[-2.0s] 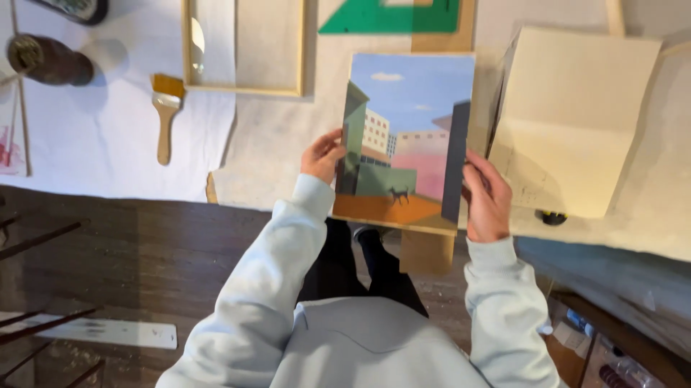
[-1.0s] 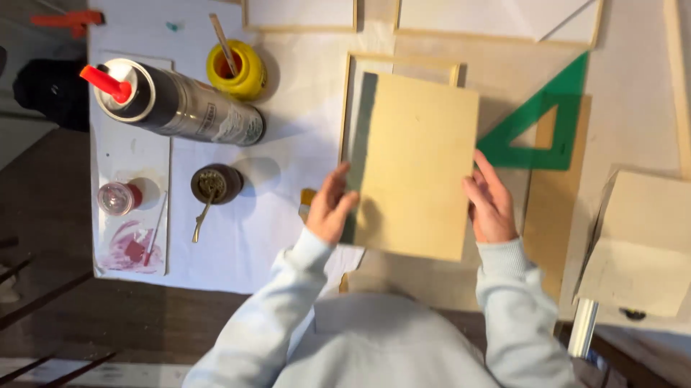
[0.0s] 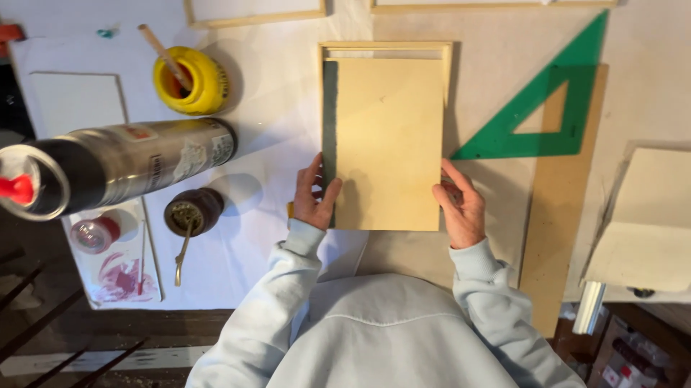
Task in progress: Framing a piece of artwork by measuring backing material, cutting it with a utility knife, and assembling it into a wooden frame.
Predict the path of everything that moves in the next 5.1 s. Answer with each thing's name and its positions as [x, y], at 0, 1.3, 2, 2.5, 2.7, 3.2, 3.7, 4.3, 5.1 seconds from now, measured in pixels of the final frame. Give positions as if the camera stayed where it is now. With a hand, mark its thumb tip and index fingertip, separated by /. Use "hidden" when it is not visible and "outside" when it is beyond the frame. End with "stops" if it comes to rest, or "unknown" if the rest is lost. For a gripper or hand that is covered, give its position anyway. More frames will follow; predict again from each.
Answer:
street scene painting on board: [382, 144] [375, 133] [375, 125] [375, 128] [374, 131] [378, 118] [373, 113] [371, 119] [370, 122]
light wooden picture frame: [385, 129] [385, 129] [385, 129] [375, 129] [375, 131] [378, 119] [372, 114] [370, 120] [369, 123]
left hand: [339, 183]/[319, 157] [315, 196]/[305, 171] [326, 216]/[317, 169] [326, 214]/[320, 177] [324, 212]/[323, 181] [331, 207]/[324, 178] [327, 201]/[325, 175] [323, 208]/[313, 174] [324, 216]/[317, 179]
right hand: [433, 189]/[445, 162] [419, 180]/[433, 152] [421, 208]/[438, 163] [415, 208]/[425, 180] [415, 209]/[425, 181] [415, 211]/[432, 183] [416, 201]/[430, 182] [418, 198]/[425, 184] [416, 196]/[424, 179]

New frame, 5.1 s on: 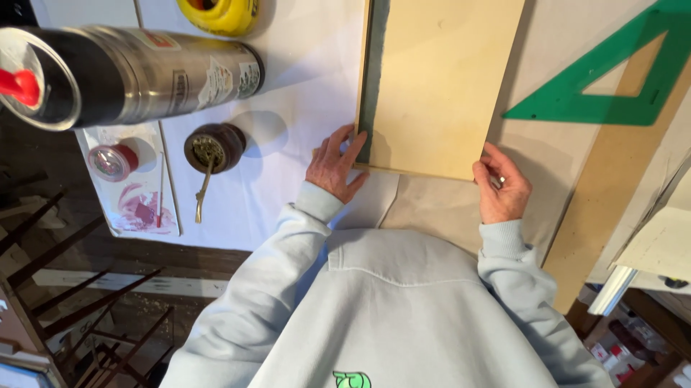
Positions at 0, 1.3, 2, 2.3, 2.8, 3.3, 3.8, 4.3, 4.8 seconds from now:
right hand: [475, 164]/[488, 145] [483, 178]/[485, 151] [478, 182]/[488, 153] [473, 185]/[483, 155] [470, 184]/[477, 155] [468, 180]/[478, 149] [461, 146]/[483, 115] [490, 56]/[508, 16] [523, 34]/outside

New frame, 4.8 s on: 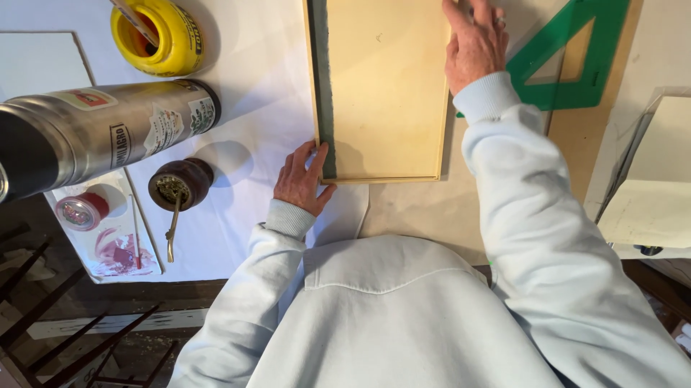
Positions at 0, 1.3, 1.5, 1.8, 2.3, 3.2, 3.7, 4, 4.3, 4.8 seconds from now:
street scene painting on board: [383, 82] [389, 75] [386, 72] [386, 72] [382, 76] [380, 79] [390, 89] [397, 104] [392, 125] [326, 152]
light wooden picture frame: [383, 83] [389, 76] [386, 74] [386, 73] [382, 77] [380, 80] [390, 90] [397, 104] [395, 125] [319, 152]
left hand: [326, 188]/[325, 144] [390, 125]/[397, 80] [400, 109]/[410, 62] [409, 142]/[425, 105] [408, 93]/[425, 55] [410, 157]/[417, 136] [334, 142]/[314, 108] [351, 155]/[323, 114] [384, 178]/[348, 131] [327, 223]/[309, 169]
right hand: [462, 39]/[441, 1] [436, 165]/[447, 132] [441, 164]/[449, 131] [450, 166]/[448, 134] [450, 168]/[445, 137] [442, 162]/[443, 136] [429, 154]/[451, 127] [449, 170]/[467, 144] [440, 211]/[463, 182] [402, 192]/[397, 167]

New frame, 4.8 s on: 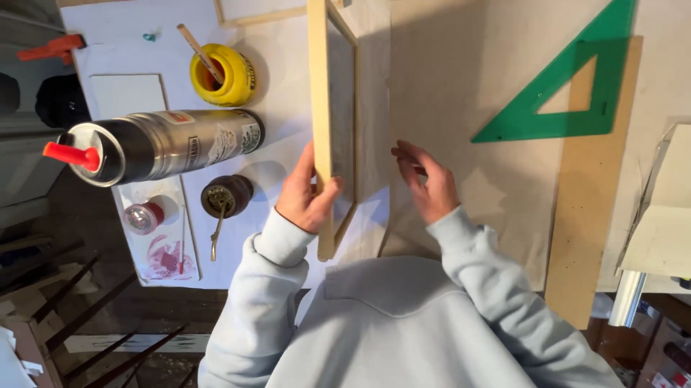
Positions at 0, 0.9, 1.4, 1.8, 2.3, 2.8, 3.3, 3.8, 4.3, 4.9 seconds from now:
street scene painting on board: [338, 124] [431, 163] [453, 157] [449, 167] [452, 165] [453, 162] [460, 160] [467, 165] [468, 167] [467, 160]
light wooden picture frame: [333, 124] [431, 160] [453, 155] [449, 167] [452, 165] [453, 162] [460, 160] [467, 165] [468, 167] [467, 160]
left hand: [338, 182]/[325, 139] [354, 217]/[363, 174] [358, 218]/[376, 181] [356, 207]/[378, 172] [360, 206]/[380, 170] [358, 204]/[383, 171] [364, 204]/[387, 170] [367, 204]/[387, 173] [369, 205]/[388, 177] [373, 206]/[391, 167]
right hand: [402, 164]/[397, 144] [540, 141]/[525, 120] [577, 143]/[556, 124] [566, 142]/[544, 126] [571, 140]/[550, 123] [575, 141]/[557, 124] [585, 142]/[564, 126] [597, 148]/[574, 132] [596, 156]/[572, 149] [592, 147]/[570, 136]

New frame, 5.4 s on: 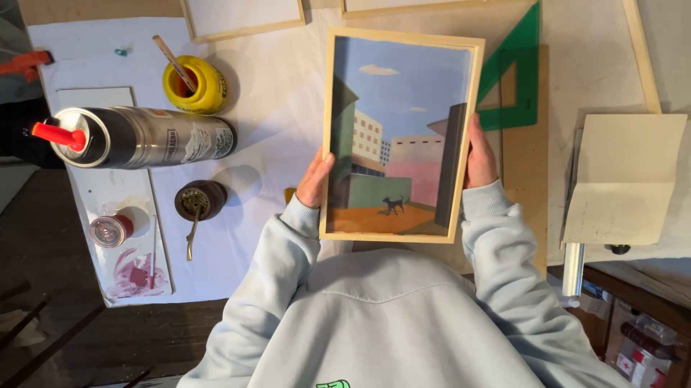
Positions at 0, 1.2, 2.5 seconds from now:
street scene painting on board: [398, 138] [401, 144] [383, 132]
light wooden picture frame: [398, 138] [401, 144] [383, 128]
left hand: [333, 158]/[332, 136] [327, 157]/[331, 144] [391, 176]/[369, 116]
right hand: [479, 116]/[459, 119] [478, 126]/[470, 114] [370, 111]/[389, 85]

